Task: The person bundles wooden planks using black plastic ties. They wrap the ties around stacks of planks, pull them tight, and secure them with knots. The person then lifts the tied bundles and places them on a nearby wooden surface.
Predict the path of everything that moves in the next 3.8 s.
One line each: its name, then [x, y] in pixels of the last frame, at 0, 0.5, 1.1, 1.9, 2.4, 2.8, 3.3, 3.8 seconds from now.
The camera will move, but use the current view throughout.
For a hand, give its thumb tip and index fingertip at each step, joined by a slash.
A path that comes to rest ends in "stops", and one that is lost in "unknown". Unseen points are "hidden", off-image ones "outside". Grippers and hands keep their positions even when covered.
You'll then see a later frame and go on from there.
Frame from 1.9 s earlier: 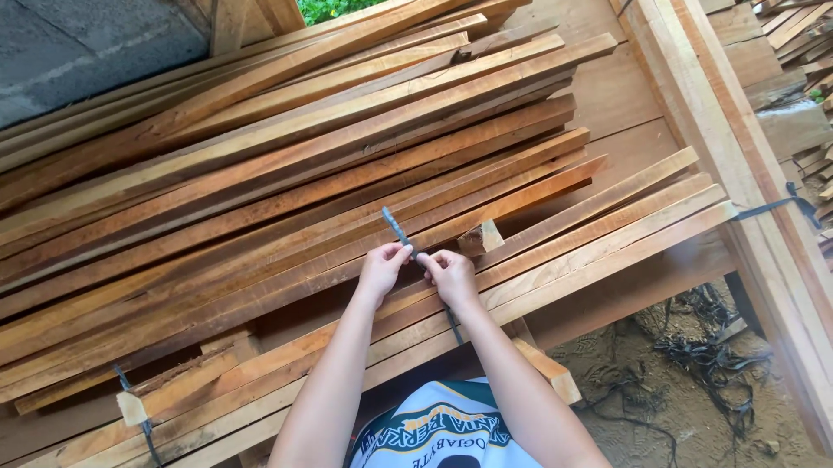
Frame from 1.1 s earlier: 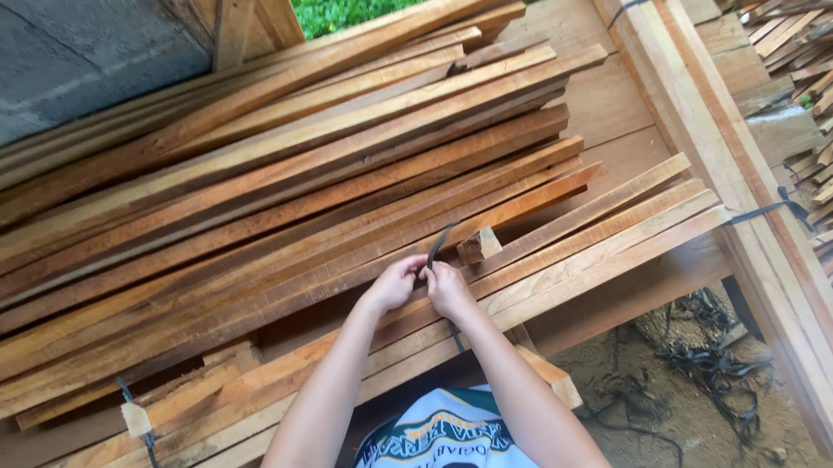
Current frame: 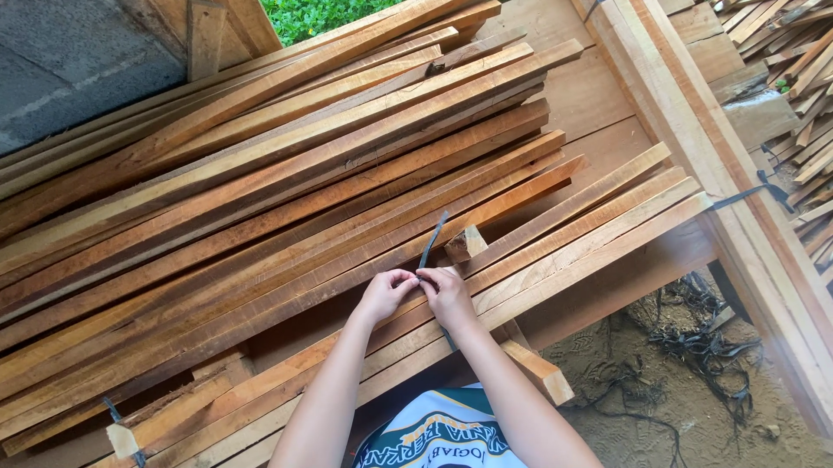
left hand: [415, 284]/[417, 284] [418, 284]/[420, 282] [419, 279]/[419, 283] [412, 256]/[413, 260] [412, 259]/[410, 256] [420, 286]/[419, 286] [423, 282]/[422, 282] [379, 329]/[366, 309]
right hand: [423, 285]/[416, 277] [424, 284]/[422, 294] [417, 291]/[428, 295] [425, 310]/[434, 321] [416, 273]/[421, 276] [408, 258]/[406, 270] [403, 243]/[399, 255] [406, 312]/[408, 288]

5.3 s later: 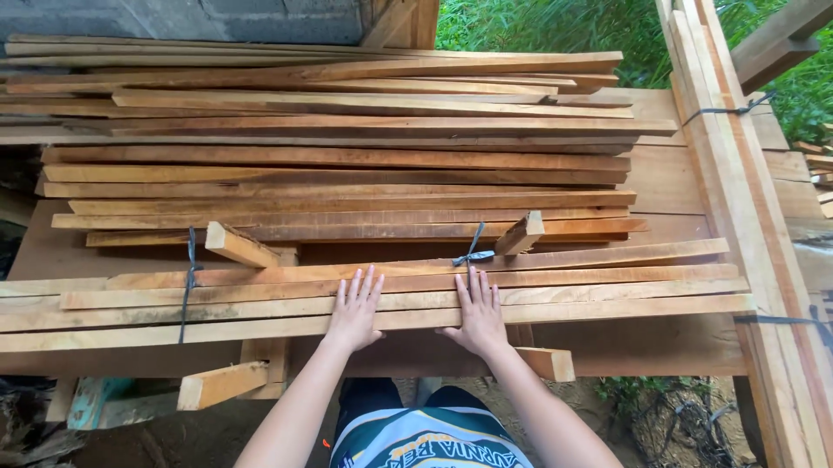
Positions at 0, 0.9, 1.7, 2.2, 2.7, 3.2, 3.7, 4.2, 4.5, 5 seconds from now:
bundle of wooden planks: [377, 299] [377, 299] [359, 299] [366, 300] [360, 316] [363, 334] [360, 327] stops
black plastic tie: [470, 259] [470, 259] [470, 259] [470, 259] [470, 259] [470, 259] [470, 259] [475, 316] [475, 322] [468, 321]
left hand: [378, 338]/[379, 276] [340, 326]/[344, 270] [339, 329]/[347, 281] [332, 330]/[338, 340] [342, 350]/[354, 341] [343, 346]/[338, 352] [411, 323]/[416, 299] [428, 342]/[425, 303] [427, 344]/[422, 307] [449, 288]/[436, 294]
right hand: [440, 335]/[458, 275] [437, 326]/[452, 270] [389, 268]/[409, 245] [366, 263]/[395, 270] [370, 317]/[401, 275] [380, 343]/[397, 301] [441, 350]/[438, 363] [473, 299]/[466, 318] [468, 313]/[467, 329] [488, 321]/[472, 329]

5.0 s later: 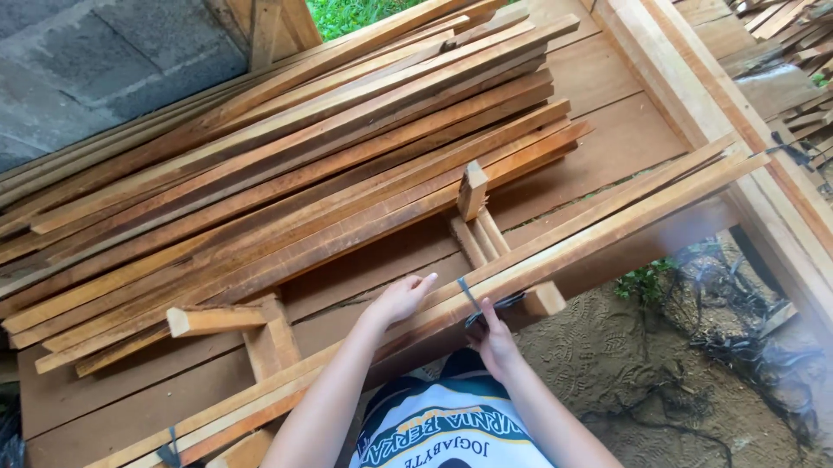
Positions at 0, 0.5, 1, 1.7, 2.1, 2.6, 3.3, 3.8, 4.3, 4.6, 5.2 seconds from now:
bundle of wooden planks: [371, 346] [389, 335] [393, 340] [350, 363] [345, 364] [342, 365] [369, 374] [333, 351] [318, 345] [323, 338] [326, 335]
left hand: [434, 279]/[427, 288] [508, 250]/[487, 262] [509, 263]/[491, 279] [330, 375]/[364, 397] [280, 381]/[324, 368] [283, 379]/[324, 368] [297, 395]/[328, 382] [305, 377]/[322, 382] [297, 358]/[321, 356] [305, 357]/[329, 357] [294, 366]/[328, 360]
right hand: [483, 293]/[473, 307] [510, 268]/[483, 275] [515, 272]/[486, 283] [352, 332]/[364, 310] [296, 366]/[327, 362] [303, 364]/[330, 349] [373, 334]/[411, 333] [336, 312]/[377, 308] [315, 318]/[351, 293] [333, 294]/[340, 290] [450, 301]/[446, 315]

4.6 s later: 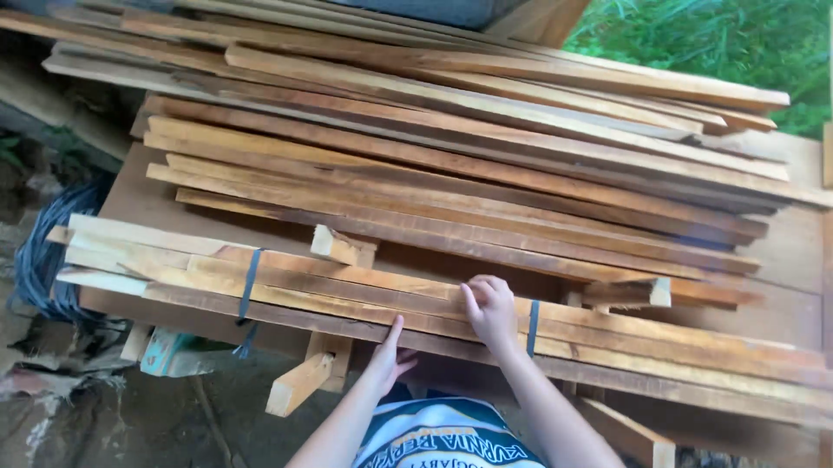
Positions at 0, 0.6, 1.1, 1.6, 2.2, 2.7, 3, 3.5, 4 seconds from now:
bundle of wooden planks: [423, 315] [422, 312] [430, 317] [437, 316] [456, 322] [461, 319] [428, 318] [412, 318] [404, 319]
left hand: [398, 320]/[405, 327] [384, 321]/[403, 329] [389, 316]/[404, 320] [509, 356]/[486, 374] [582, 344]/[554, 315] [572, 334]/[569, 294] [455, 339]/[452, 355] [381, 327]/[399, 336] [359, 325]/[377, 327]
right hand: [464, 290]/[470, 289] [561, 366]/[533, 365] [591, 352]/[554, 343] [584, 351]/[553, 342] [590, 350]/[558, 348] [592, 344]/[558, 345] [520, 365]/[516, 385] [434, 303]/[458, 290] [423, 300]/[445, 295]

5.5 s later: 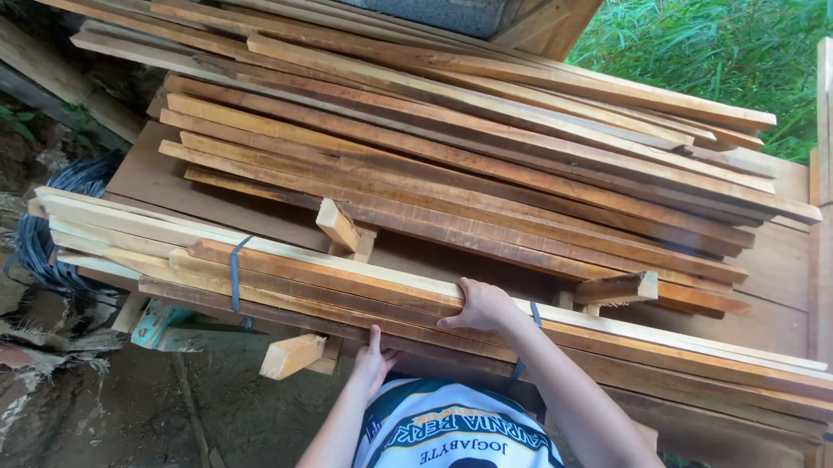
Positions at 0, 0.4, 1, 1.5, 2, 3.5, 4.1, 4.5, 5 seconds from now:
bundle of wooden planks: [410, 312] [419, 328] [417, 341] [442, 362] [472, 378] [472, 368] [421, 361] [401, 356] [390, 351]
left hand: [371, 329]/[389, 339] [387, 350]/[403, 348] [398, 365]/[400, 368] [557, 357]/[556, 361] [635, 387]/[597, 377] [623, 371]/[585, 370] [415, 369]/[431, 406] [384, 340]/[402, 344] [387, 346]/[400, 349]
right hand: [441, 328]/[461, 291] [438, 349]/[463, 305] [447, 373]/[459, 331] [556, 389]/[544, 385] [670, 408]/[608, 397] [608, 409]/[569, 391] [445, 354]/[464, 344] [397, 345]/[418, 349] [405, 329]/[410, 334]

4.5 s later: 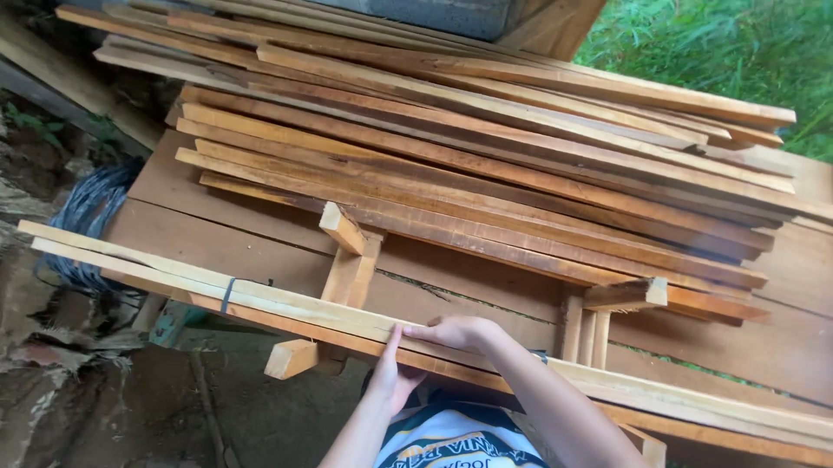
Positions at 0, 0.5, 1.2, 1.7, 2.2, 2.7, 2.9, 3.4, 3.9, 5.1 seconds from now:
bundle of wooden planks: [410, 343] [399, 338] [387, 352] [365, 335] [380, 336] [410, 337] [406, 329] [418, 343] [411, 340] [425, 300]
left hand: [393, 327]/[411, 332] [396, 333]/[409, 337] [210, 327]/[254, 315] [218, 320]/[259, 306] [259, 354]/[271, 347] [390, 360]/[403, 356] [395, 350]/[416, 345] [402, 330]/[420, 343] [400, 323]/[409, 331] [415, 307]/[424, 308]
right hand: [405, 331]/[427, 337] [413, 316]/[420, 322] [235, 290]/[263, 298] [237, 293]/[263, 298] [296, 289]/[315, 295] [443, 319]/[460, 325] [442, 312]/[460, 321] [439, 320]/[452, 331] [441, 310]/[448, 337] [443, 284]/[473, 276]

